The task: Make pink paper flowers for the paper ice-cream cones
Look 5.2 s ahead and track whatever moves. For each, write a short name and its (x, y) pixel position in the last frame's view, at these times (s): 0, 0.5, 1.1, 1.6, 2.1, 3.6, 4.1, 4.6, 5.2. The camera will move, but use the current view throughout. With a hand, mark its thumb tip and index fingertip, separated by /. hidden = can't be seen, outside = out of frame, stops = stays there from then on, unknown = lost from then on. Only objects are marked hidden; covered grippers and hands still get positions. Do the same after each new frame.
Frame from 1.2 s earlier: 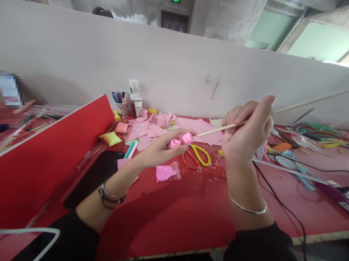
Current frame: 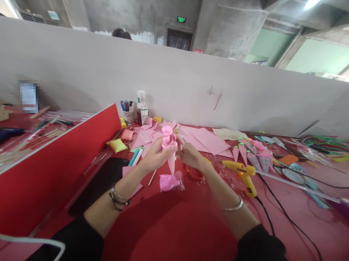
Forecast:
pink paper cone with flower: (169, 145) (170, 142) (173, 137) (183, 142) (282, 214) (260, 151) stops
left hand: (181, 143)/(182, 147) (181, 147)/(175, 146) (185, 149)/(191, 147) (188, 161)/(187, 157) (186, 161)/(188, 151) (182, 159)/(183, 158) stops
right hand: (174, 149)/(170, 154) (168, 157)/(173, 158) (174, 158)/(172, 164) (189, 158)/(188, 166) (280, 238)/(274, 246) (250, 164)/(251, 161) (249, 169)/(250, 171) (245, 167)/(246, 170) (250, 168)/(250, 170)

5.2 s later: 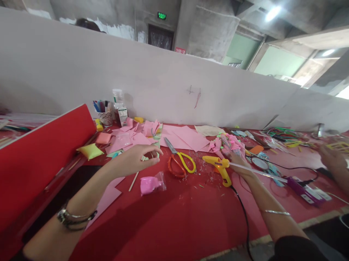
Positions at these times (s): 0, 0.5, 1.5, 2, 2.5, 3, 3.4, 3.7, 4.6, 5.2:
bag of pink clay: (152, 184) (152, 184) (149, 174) (144, 175) (140, 169) (138, 168) (139, 169) (141, 169) (140, 176) (139, 180)
left hand: (158, 158)/(161, 157) (148, 172)/(147, 174) (149, 182)/(145, 178) (146, 176)/(142, 184) (142, 170)/(142, 175) (139, 168)/(137, 172) (141, 169)/(136, 173) (141, 169)/(138, 174) (140, 166)/(143, 170) (139, 167)/(141, 174)
right hand: (226, 160)/(226, 162) (236, 198)/(243, 206) (174, 141)/(178, 135) (175, 141)/(178, 139) (142, 157)/(139, 157) (143, 163)/(142, 160) (145, 162)/(143, 160) (148, 161)/(146, 162) (143, 165)/(143, 168) (143, 169)/(148, 175)

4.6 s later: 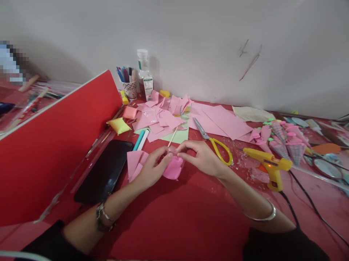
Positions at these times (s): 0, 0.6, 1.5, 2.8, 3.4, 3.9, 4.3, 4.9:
bag of pink clay: (173, 166) (172, 170) (184, 180) (178, 145) stops
pink paper sheet: (227, 121) (227, 121) (227, 121) (219, 91) (186, 155) (195, 161) (192, 163) (189, 160)
left hand: (173, 154)/(175, 159) (171, 156)/(173, 163) (177, 162)/(171, 177) (169, 158)/(173, 146) (175, 157)/(175, 156) (174, 159)/(177, 161) (169, 159)/(168, 156) (176, 155)/(177, 152)
right hand: (177, 154)/(177, 157) (177, 158)/(182, 166) (185, 162)/(190, 169) (226, 107)/(224, 109) (202, 163)/(201, 160) (221, 151)/(214, 147) (221, 150)/(215, 146) (203, 174)/(191, 156)

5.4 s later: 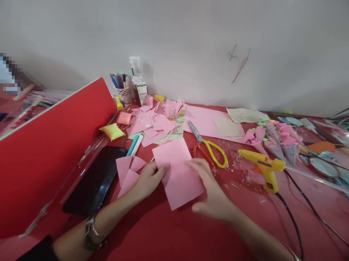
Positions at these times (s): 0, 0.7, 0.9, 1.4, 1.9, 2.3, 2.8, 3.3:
pink paper sheet: (178, 173) (179, 185) (177, 181) (177, 179) (179, 182) (178, 187) (179, 194) (179, 191)
left hand: (169, 163)/(164, 175) (177, 179)/(183, 177) (175, 177)/(180, 180) (175, 177)/(182, 178) (176, 178)/(184, 175) (177, 180)/(183, 178) (179, 184)/(185, 179) (178, 180)/(183, 176)
right hand: (181, 205)/(182, 163) (187, 183)/(179, 182) (186, 177)/(183, 170) (188, 171)/(182, 168) (187, 175)/(187, 178) (191, 171)/(186, 180) (193, 168)/(196, 181) (193, 167)/(196, 184)

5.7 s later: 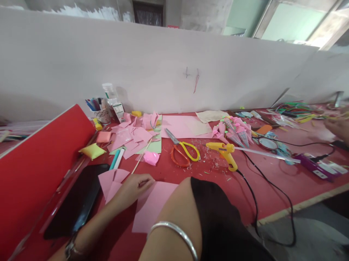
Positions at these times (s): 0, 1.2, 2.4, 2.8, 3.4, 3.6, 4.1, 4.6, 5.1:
pink paper sheet: (153, 205) (153, 205) (153, 205) (169, 170) (156, 184) (157, 189) (155, 194) (158, 216) (150, 206)
left hand: (154, 181)/(149, 191) (154, 181)/(151, 191) (149, 174)/(148, 182) (133, 171)/(139, 180) (147, 184)/(136, 201) (150, 191)/(141, 203) (146, 199)/(142, 206) (149, 191)/(129, 204) (134, 190)/(119, 211)

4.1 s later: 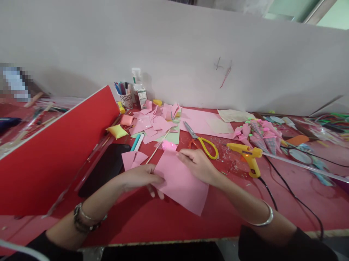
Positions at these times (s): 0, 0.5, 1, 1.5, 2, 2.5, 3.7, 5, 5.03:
pink paper sheet: (182, 182) (184, 204) (173, 193) (179, 197) (173, 191) (176, 178) (185, 190) (179, 182) (177, 183)
left hand: (168, 184)/(164, 190) (173, 178)/(154, 185) (158, 174)/(143, 189) (171, 171)/(157, 189) (157, 174)/(145, 191) (166, 167)/(159, 175) (165, 170)/(153, 185) (166, 164)/(163, 167) (167, 164)/(165, 167)
right hand: (176, 154)/(189, 163) (167, 180)/(181, 185) (188, 172)/(197, 180) (173, 173)/(172, 176) (201, 164)/(201, 172) (184, 171)/(188, 177) (188, 171)/(190, 178) (184, 170)/(188, 174) (182, 170)/(186, 174)

